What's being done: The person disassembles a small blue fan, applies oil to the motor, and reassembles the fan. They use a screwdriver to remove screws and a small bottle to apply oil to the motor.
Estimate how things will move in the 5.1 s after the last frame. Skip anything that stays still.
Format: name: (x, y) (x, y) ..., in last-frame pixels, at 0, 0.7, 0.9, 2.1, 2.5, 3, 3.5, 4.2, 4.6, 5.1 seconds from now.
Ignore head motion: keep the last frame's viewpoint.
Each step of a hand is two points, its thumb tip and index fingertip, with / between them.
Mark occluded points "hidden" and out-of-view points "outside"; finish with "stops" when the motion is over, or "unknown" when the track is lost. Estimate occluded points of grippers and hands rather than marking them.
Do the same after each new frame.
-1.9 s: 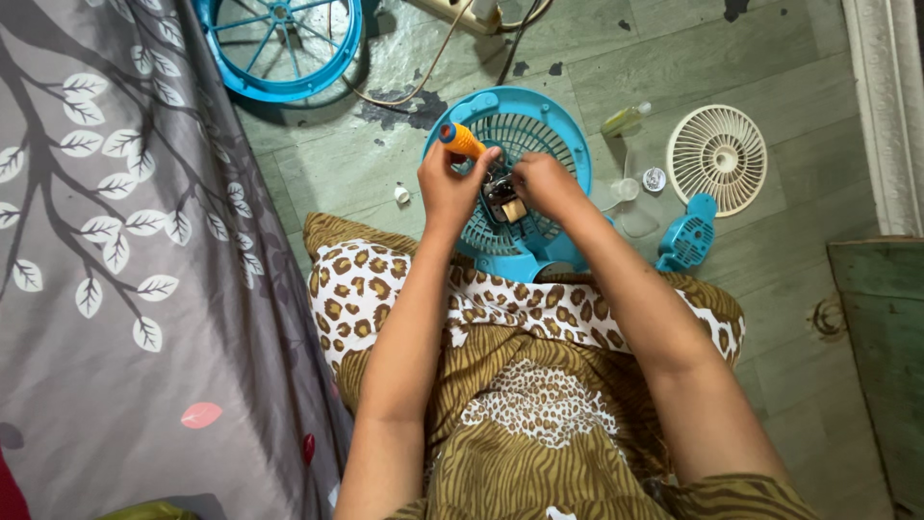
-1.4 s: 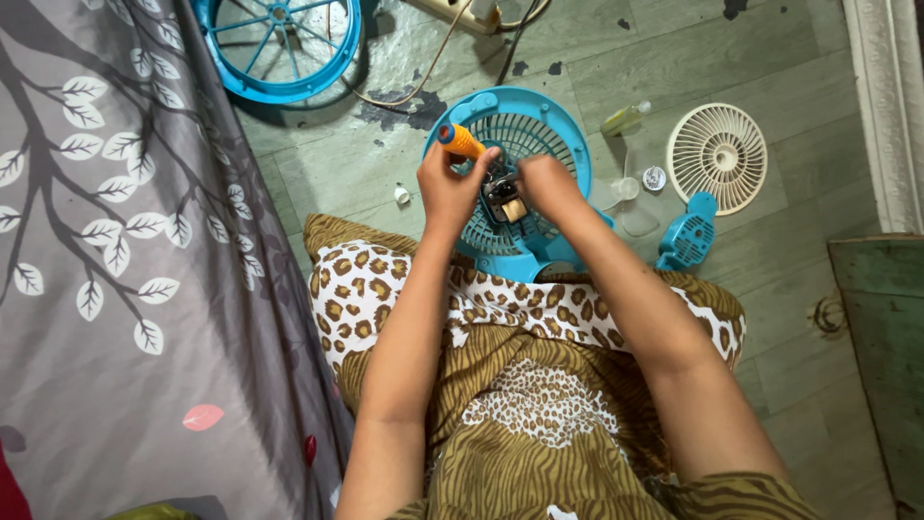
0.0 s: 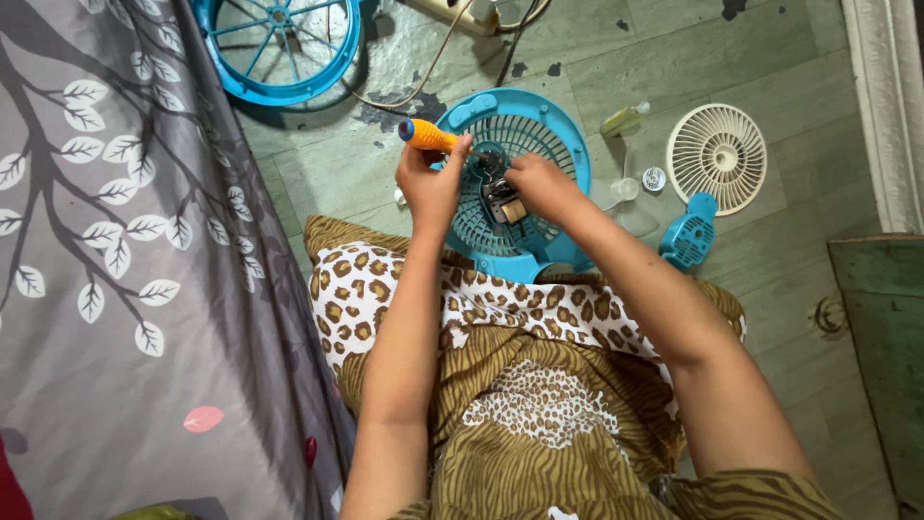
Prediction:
orange-handled screwdriver: (440, 140) (447, 145) (449, 144) (450, 147) (450, 146) (450, 146) (450, 146) (449, 147) (450, 146) (464, 156)
left hand: (465, 137)/(444, 139) (471, 143)/(451, 144) (473, 143)/(451, 144) (477, 145)/(455, 145) (477, 147)/(455, 146) (477, 147)/(457, 146) (478, 149)/(455, 146) (477, 147)/(456, 146) (478, 148)/(457, 145) (489, 159)/(470, 149)
right hand: (516, 185)/(513, 181) (518, 188)/(522, 181) (521, 184)/(520, 178) (517, 190)/(514, 187) (518, 186)/(515, 183) (519, 183)/(520, 180) (519, 186)/(521, 179) (522, 182)/(529, 177) (526, 188)/(516, 181) (636, 212)/(639, 207)

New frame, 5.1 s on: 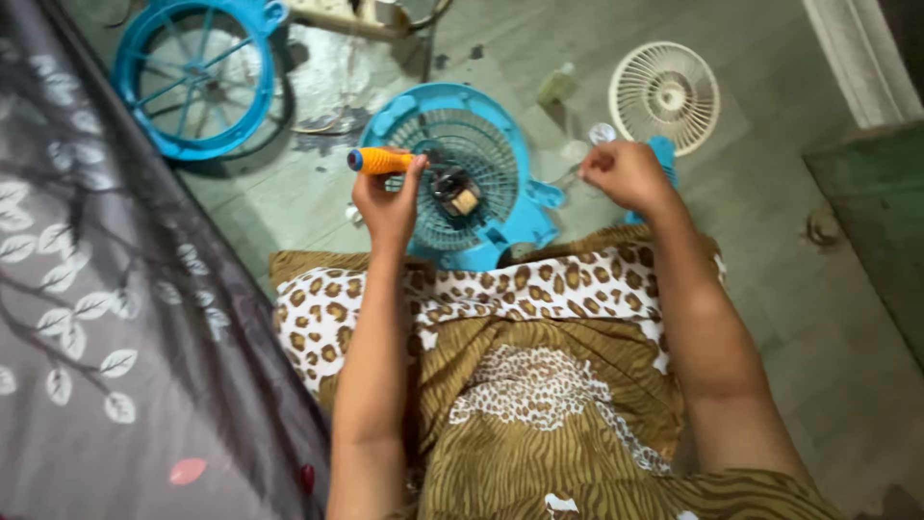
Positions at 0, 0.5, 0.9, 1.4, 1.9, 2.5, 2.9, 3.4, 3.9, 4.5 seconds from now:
orange-handled screwdriver: (396, 162) (393, 171) (451, 172) (468, 166) (464, 167) (447, 178) (437, 173) (431, 177) (433, 176) (428, 193)
long metal screw: (573, 170) (555, 210) hidden hidden hidden hidden hidden hidden hidden hidden
left hand: (420, 159)/(400, 154) (419, 168)/(402, 161) (460, 184)/(455, 166) (414, 197)/(409, 166) (411, 164)/(416, 176) (434, 195)/(424, 178) (438, 200)/(429, 179) (438, 204)/(436, 177) (443, 199)/(436, 186) (435, 197)/(438, 187)
right hand: (586, 176)/(589, 171) (566, 204)/(575, 203) (509, 195)/(510, 150) (467, 167)/(476, 148) (465, 165)/(472, 149) (445, 185)/(448, 160) (428, 187)/(441, 160) (427, 193)/(432, 169) (425, 191)/(440, 168) (427, 201)/(432, 183)

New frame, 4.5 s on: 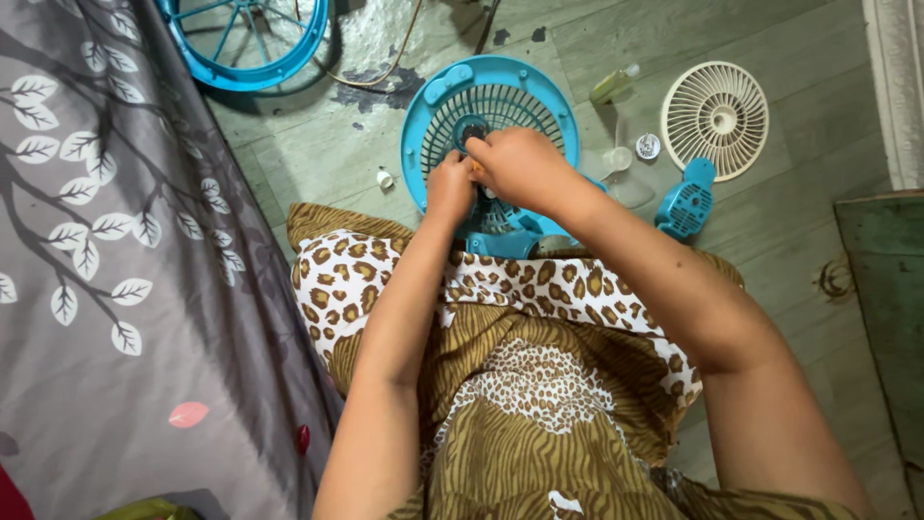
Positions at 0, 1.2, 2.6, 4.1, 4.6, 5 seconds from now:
left hand: (471, 173)/(476, 164) (469, 168)/(475, 162) (474, 166)/(480, 158) (484, 158)/(488, 135) (476, 162)/(480, 142) (478, 171)/(478, 141)
right hand: (473, 176)/(482, 158) (470, 165)/(484, 154) (485, 175)/(474, 167) (477, 160)/(486, 134) (480, 156)/(472, 138) (475, 162)/(462, 157)

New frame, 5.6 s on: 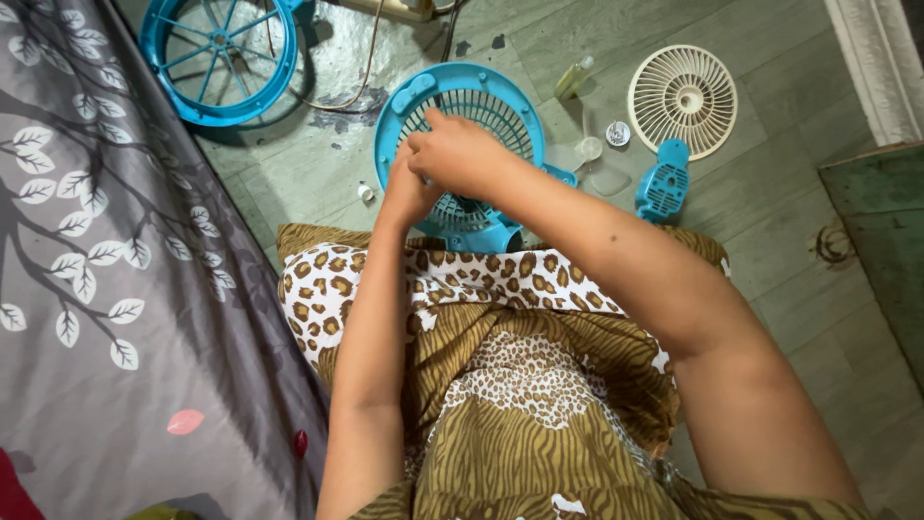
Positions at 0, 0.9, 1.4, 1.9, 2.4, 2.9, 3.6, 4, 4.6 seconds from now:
right hand: (434, 173)/(428, 169) (443, 153)/(432, 145) (438, 158)/(432, 150) (440, 158)/(438, 142) (439, 163)/(439, 146) (449, 169)/(432, 151) (445, 166)/(447, 142) (452, 164)/(451, 136) (461, 155)/(451, 115)

